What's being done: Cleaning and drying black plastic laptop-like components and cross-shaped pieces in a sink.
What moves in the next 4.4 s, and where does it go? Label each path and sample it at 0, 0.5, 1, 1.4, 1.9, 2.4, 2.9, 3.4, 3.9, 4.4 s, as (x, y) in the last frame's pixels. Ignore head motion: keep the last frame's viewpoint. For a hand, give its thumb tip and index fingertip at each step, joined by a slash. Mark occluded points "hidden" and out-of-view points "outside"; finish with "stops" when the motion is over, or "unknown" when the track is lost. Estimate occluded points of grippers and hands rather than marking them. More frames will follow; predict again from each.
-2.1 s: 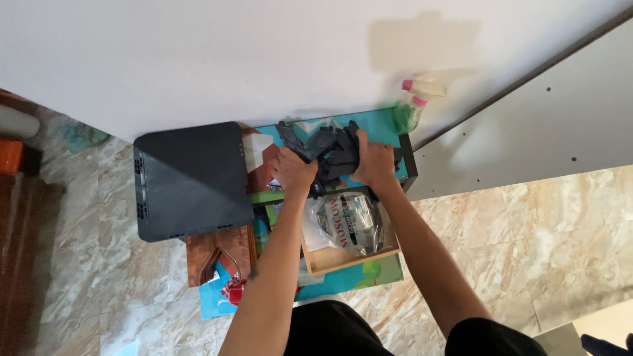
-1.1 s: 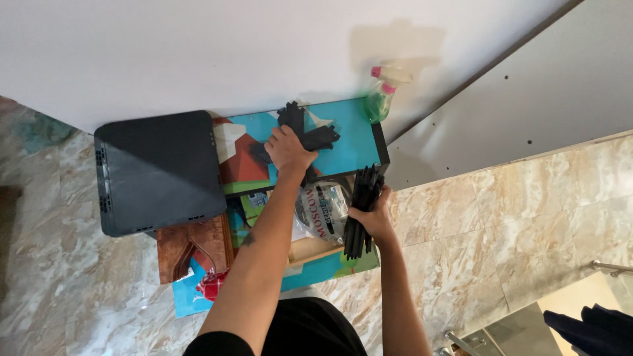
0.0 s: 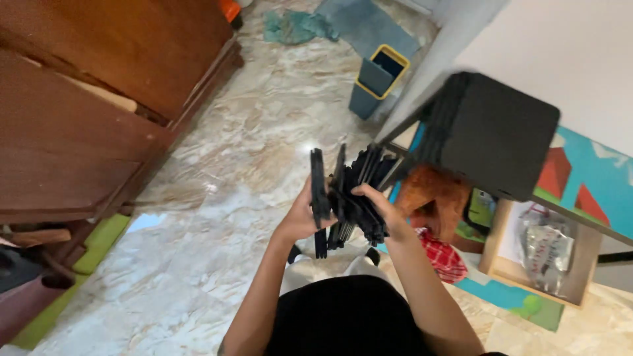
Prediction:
large stack of black plastic crosses: (364, 195) (287, 131) outside outside outside outside outside outside outside outside
small stack of black plastic crosses: (321, 198) (220, 110) outside outside outside outside outside outside outside outside
left hand: (338, 219)/(332, 181) (261, 135)/(255, 116) outside outside outside outside outside outside outside outside
right hand: (362, 186)/(341, 186) (276, 125)/(272, 133) outside outside outside outside outside outside outside outside

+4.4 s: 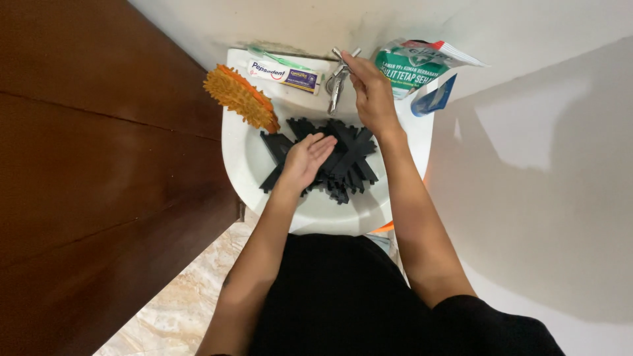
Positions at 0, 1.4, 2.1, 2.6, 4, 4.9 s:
orange microfiber mitt: (242, 97) (242, 97) (242, 97) (242, 97) (294, 168) (294, 164)
black plastic cross piece: hidden (302, 153) (309, 166) (298, 168) (292, 155) (292, 169)
left hand: (311, 135)/(322, 134) (303, 154)/(293, 149) (310, 155)/(309, 145) (269, 141)/(305, 141) (262, 140)/(287, 123) (275, 141)/(304, 133)
right hand: (353, 77)/(344, 52) (307, 170)/(309, 149) (341, 111)/(350, 94) (319, 82)/(326, 57) (285, 175)/(288, 155) (282, 169)/(288, 129)

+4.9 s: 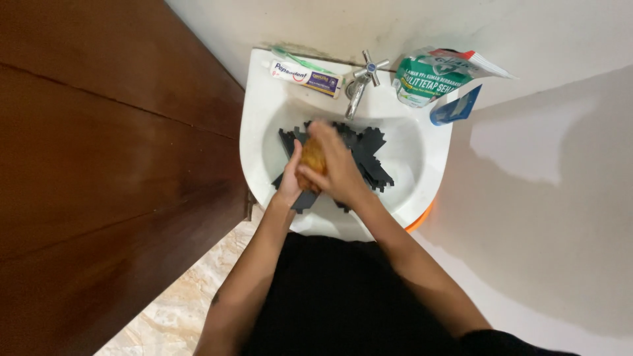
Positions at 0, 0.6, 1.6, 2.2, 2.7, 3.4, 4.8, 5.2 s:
orange microfiber mitt: (313, 163) (322, 141) (352, 147) (345, 142) (314, 143) (330, 131) (340, 154) (338, 157)
black plastic cross piece: (309, 168) (311, 147) (317, 159) (318, 177) (333, 186) (324, 190) (298, 140) (293, 144)
left hand: (294, 139)/(323, 133) (302, 131)/(321, 133) (310, 134)/(282, 132) (319, 172)/(322, 143) (336, 179)/(342, 166) (325, 184)/(331, 170) (294, 129)/(285, 116) (292, 132)/(278, 119)
right hand: (302, 167)/(312, 128) (319, 146)/(330, 116) (359, 140)/(349, 130) (339, 131)/(350, 128) (313, 140)/(321, 131) (325, 127)/(324, 113) (323, 158)/(342, 151) (324, 161)/(336, 150)

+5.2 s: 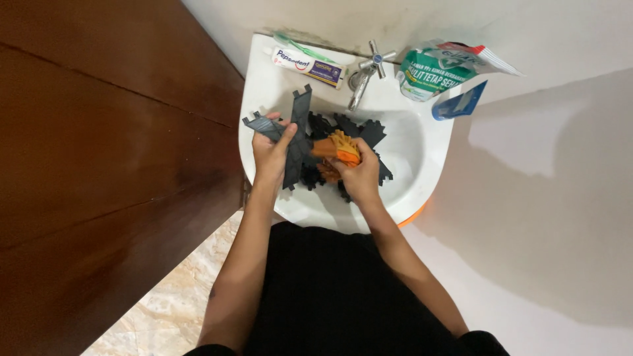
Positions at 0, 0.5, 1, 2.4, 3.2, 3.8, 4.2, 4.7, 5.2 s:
orange microfiber mitt: (339, 153) (348, 166) (369, 148) (312, 117) (372, 174) (408, 191) (389, 165) (381, 154) (381, 155)
black plastic cross piece: (295, 139) (306, 148) (286, 134) (272, 75) stops
black plastic cross piece: hidden hidden hidden hidden (363, 136) (361, 147) (356, 168) (355, 162) (355, 169)
left hand: (294, 128)/(280, 114) (299, 133)/(292, 125) (274, 118)/(272, 115) (266, 91)/(270, 96) (339, 167)/(334, 142) (358, 162)/(349, 145) (353, 178)/(365, 156) (355, 155)/(384, 167) (350, 143)/(380, 146)
right hand: (327, 158)/(339, 147) (345, 168)/(347, 156) (359, 146)/(369, 137) (309, 110)/(314, 104) (399, 168)/(378, 158) (444, 187)/(426, 176) (379, 172)/(400, 141) (374, 168)/(382, 139) (374, 156)/(384, 144)

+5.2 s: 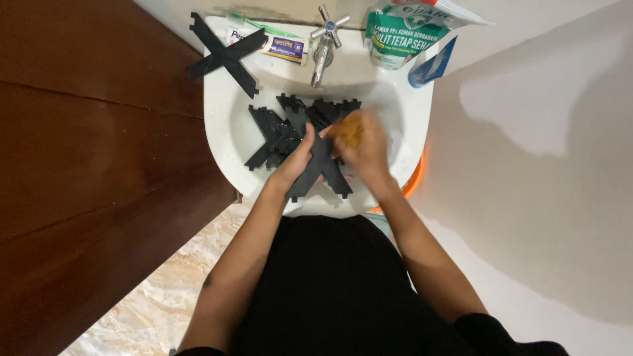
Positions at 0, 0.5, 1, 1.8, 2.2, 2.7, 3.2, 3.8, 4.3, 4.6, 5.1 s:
orange microfiber mitt: (345, 134) (304, 153) (294, 162) (296, 134) (317, 163) (310, 181) (278, 168) (263, 164) (250, 157) (254, 170) (260, 153)
black plastic cross piece: (319, 153) (317, 139) (323, 146) (302, 139) (302, 127) (285, 143) (294, 159) (297, 156) (293, 152) (278, 138) (272, 131)
left hand: (310, 125)/(346, 126) (282, 110)/(336, 111) (285, 120)/(338, 107) (264, 116)/(314, 96) (273, 113)/(311, 113) (288, 130)/(282, 103) (253, 131)/(311, 114) (268, 115)/(313, 106) (237, 113)/(302, 98) (242, 113)/(268, 95) (268, 137)/(237, 116)
right hand: (338, 137)/(347, 123) (313, 167)/(311, 136) (297, 172)/(301, 148) (315, 134)/(308, 114) (330, 172)/(331, 138) (317, 177)/(322, 159) (305, 170)/(307, 141) (298, 159)/(298, 134) (291, 167)/(286, 140) (286, 185)/(291, 153) (296, 148)/(315, 130)

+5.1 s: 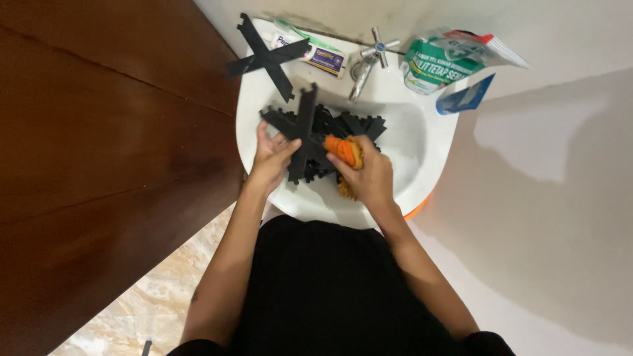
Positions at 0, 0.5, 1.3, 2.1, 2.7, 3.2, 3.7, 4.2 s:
orange microfiber mitt: (344, 158) (347, 151) (334, 124) (334, 124) (393, 139) (406, 129) (423, 146) (423, 146)
black plastic cross piece: (302, 135) (275, 128) (267, 68) stops
black plastic cross piece: hidden hidden hidden hidden hidden (365, 149) (361, 151) (343, 140)
left hand: (299, 141)/(270, 116) (270, 132)/(255, 115) (254, 78)/(236, 82) (303, 143)/(300, 137) (319, 161)/(316, 143) (360, 161)/(356, 150) (346, 141)/(332, 137) (338, 114)/(352, 110)
right hand: (330, 155)/(349, 141) (349, 153)/(370, 131) (304, 69)/(307, 57) (329, 136)/(331, 126) (398, 154)/(404, 149) (385, 153)/(389, 140) (370, 170)/(379, 149) (387, 74)/(408, 32)

